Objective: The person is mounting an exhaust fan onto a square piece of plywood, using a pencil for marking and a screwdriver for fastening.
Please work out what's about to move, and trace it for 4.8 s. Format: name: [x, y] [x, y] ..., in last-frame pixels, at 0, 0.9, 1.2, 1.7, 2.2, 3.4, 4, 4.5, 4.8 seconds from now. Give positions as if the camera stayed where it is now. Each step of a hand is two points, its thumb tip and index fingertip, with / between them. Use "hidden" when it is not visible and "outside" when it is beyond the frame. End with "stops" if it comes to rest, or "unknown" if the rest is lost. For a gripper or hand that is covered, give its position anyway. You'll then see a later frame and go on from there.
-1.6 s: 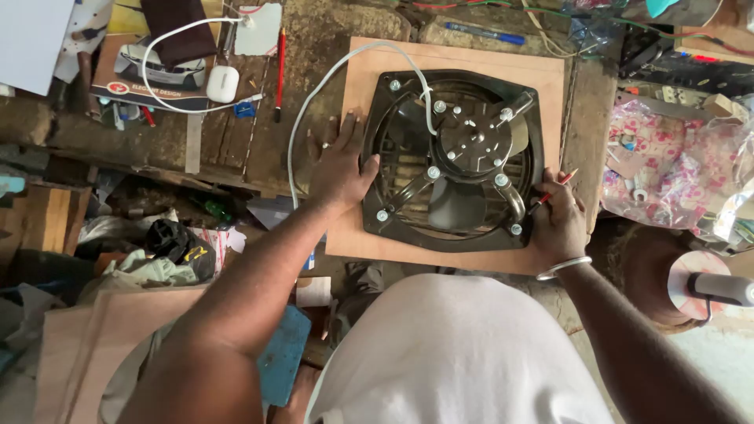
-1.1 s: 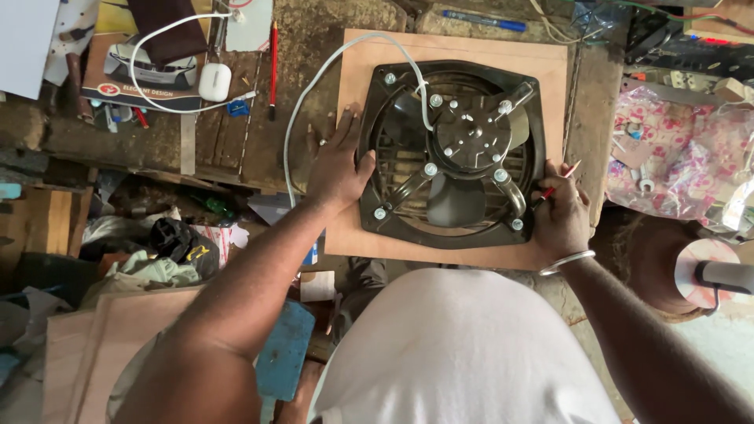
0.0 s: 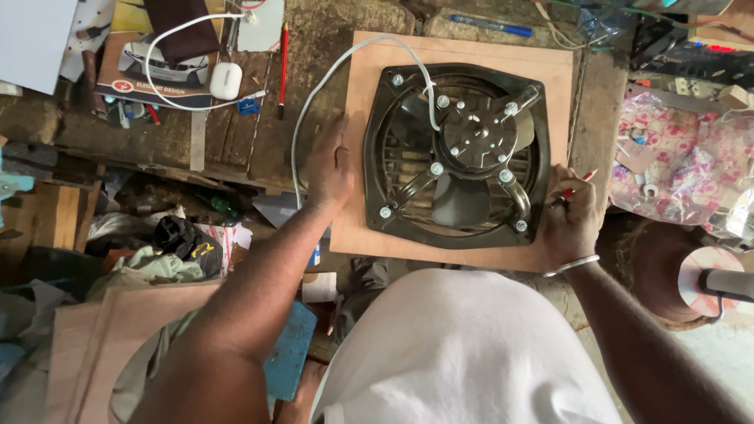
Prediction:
black exhaust fan: [457, 155] [453, 155] [454, 155] [452, 155] [454, 157] [443, 156] stops
red pencil: [575, 187] [560, 181] [562, 180] [560, 180] [576, 188] [373, 218] stops
left hand: [340, 146]/[344, 116] [377, 160]/[361, 118] [378, 159]/[360, 118] [376, 159]/[360, 115] [379, 157]/[361, 115] [371, 153]/[364, 122] stops
right hand: [558, 198]/[560, 189] [534, 198]/[547, 182] [537, 197]/[548, 181] [534, 198]/[546, 182] [557, 191]/[564, 179] [375, 224]/[374, 215] [371, 233]/[371, 223] [369, 223]/[368, 214] [373, 231]/[370, 222]

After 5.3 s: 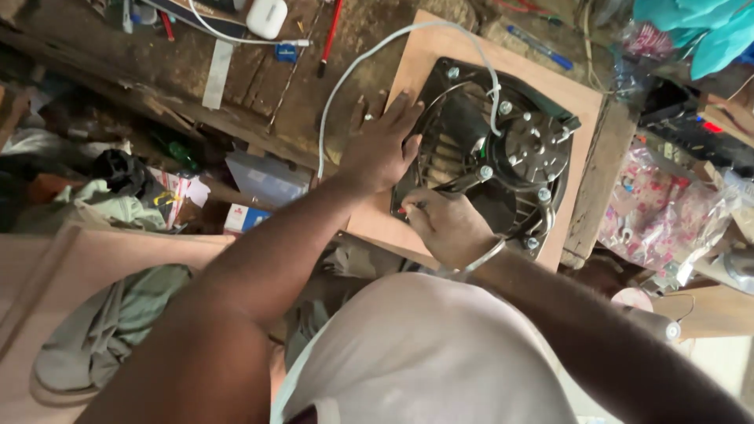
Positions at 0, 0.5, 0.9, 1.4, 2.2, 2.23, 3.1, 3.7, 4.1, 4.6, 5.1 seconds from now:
black exhaust fan: [488, 157] [478, 162] [477, 161] [474, 163] [476, 163] [475, 164] [477, 161] [492, 160] [494, 166] [495, 163] [504, 161]
red pencil: [409, 208] [494, 135] [464, 54] [454, 55] [450, 55] [453, 53] [592, 79] [583, 117] [575, 122] [581, 124] [600, 128]
left hand: [417, 140]/[418, 102] [423, 124]/[418, 100] [423, 119]/[424, 81] [421, 119]/[422, 79] [421, 119]/[422, 81] [421, 119]/[421, 81] [421, 120]/[424, 80] [559, 91]/[543, 60] [589, 164]/[584, 116] [583, 166]/[581, 121] [584, 164]/[588, 122]
right hand: [412, 214]/[408, 206] [514, 132]/[508, 128] [474, 50]/[470, 45] [460, 49]/[459, 48] [455, 61]/[447, 59] [459, 59]/[450, 57] [610, 73]/[598, 81] [596, 108]/[593, 110] [581, 115]/[580, 117] [590, 124]/[589, 134] [614, 128]/[605, 127]

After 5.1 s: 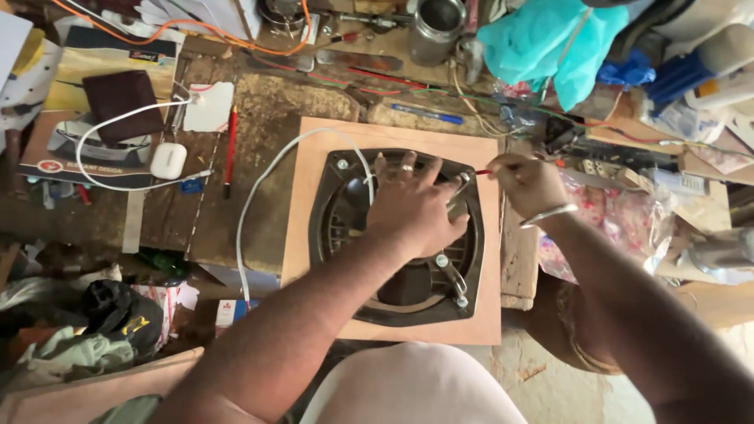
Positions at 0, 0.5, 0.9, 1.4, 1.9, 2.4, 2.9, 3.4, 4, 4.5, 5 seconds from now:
red pencil: [488, 172] [496, 308] [485, 309] [484, 307] [500, 255] [516, 205] [491, 170] [488, 173] [524, 192] [401, 315] hidden
left hand: [463, 222]/[458, 181] [466, 218]/[459, 179] [466, 217]/[461, 178] [469, 218]/[462, 178] [469, 220]/[464, 178] [473, 222]/[465, 178] [472, 224]/[466, 181] [471, 222]/[465, 179] [476, 225]/[465, 181] [475, 213]/[460, 173] [474, 213]/[456, 178]
right hand: [498, 170]/[493, 170] [509, 309]/[506, 309] [490, 307]/[486, 310] [485, 307]/[482, 311] [476, 320]/[475, 316] [528, 201]/[524, 199] [495, 162]/[497, 164] [499, 171]/[490, 174] [536, 187]/[534, 184] [409, 323]/[403, 312] [347, 314]/[350, 307]

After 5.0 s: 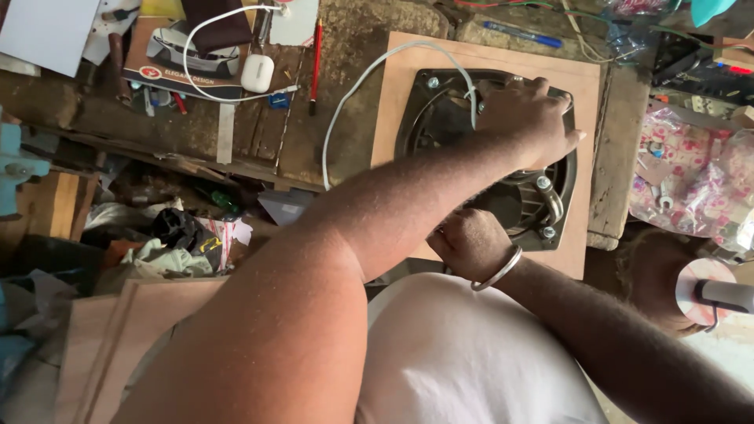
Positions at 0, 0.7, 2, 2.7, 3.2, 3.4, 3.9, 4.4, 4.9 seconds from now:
black exhaust fan: [487, 159] [484, 157] [478, 149] [475, 153] [475, 155] [476, 152] [480, 159] [501, 173] [439, 89]
red pencil: hidden hidden [420, 39] [417, 47] [489, 55] [523, 59] [620, 70] hidden hidden
left hand: [581, 136]/[560, 100] [580, 138]/[557, 99] [565, 117]/[544, 84] [555, 121]/[532, 103] [558, 113]/[530, 88] [556, 118]/[536, 89] [571, 137]/[539, 112] [512, 195]/[574, 135] [434, 105]/outside
right hand: [428, 234]/[429, 228] [415, 238]/[402, 221] [423, 30]/[420, 29] [420, 34]/[421, 34] [396, 46]/[401, 44] [417, 59]/[410, 57] [635, 93]/[626, 87] [592, 267]/[580, 274] [593, 264]/[578, 268]

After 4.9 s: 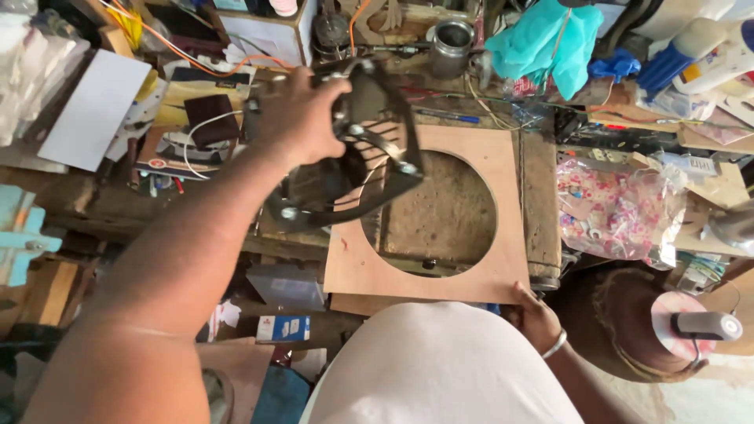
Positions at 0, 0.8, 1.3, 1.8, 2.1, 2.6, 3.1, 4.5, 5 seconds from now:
black exhaust fan: [337, 144] [302, 157] hidden hidden hidden hidden hidden [292, 150] [292, 150]
square plywood panel with round hole: [429, 213] outside outside outside outside outside outside hidden hidden
square plywood panel with round hole: [218, 383] hidden hidden hidden hidden hidden hidden outside outside

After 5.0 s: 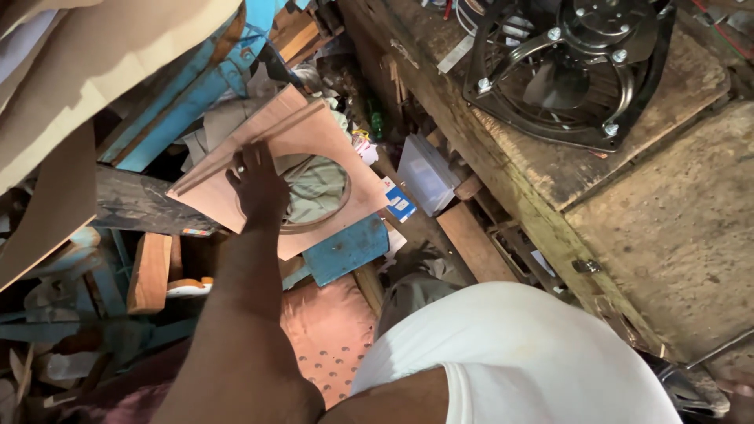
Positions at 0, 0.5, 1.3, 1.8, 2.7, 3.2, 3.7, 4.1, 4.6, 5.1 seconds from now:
black exhaust fan: [575, 59] [575, 59] [575, 59] [575, 59] [605, 79] [597, 80] outside [631, 127] [686, 271] [696, 273]
square plywood panel with round hole: [295, 188] [318, 199] [667, 246] outside [675, 317] [681, 317] [699, 310] [685, 279] [681, 270] [686, 269]
left hand: [277, 178]/[260, 140] [292, 181]/[293, 161] [738, 154]/outside outside [675, 103]/[726, 5] [632, 87]/[709, 24] outside [672, 166]/outside [740, 312]/outside [749, 307]/outside

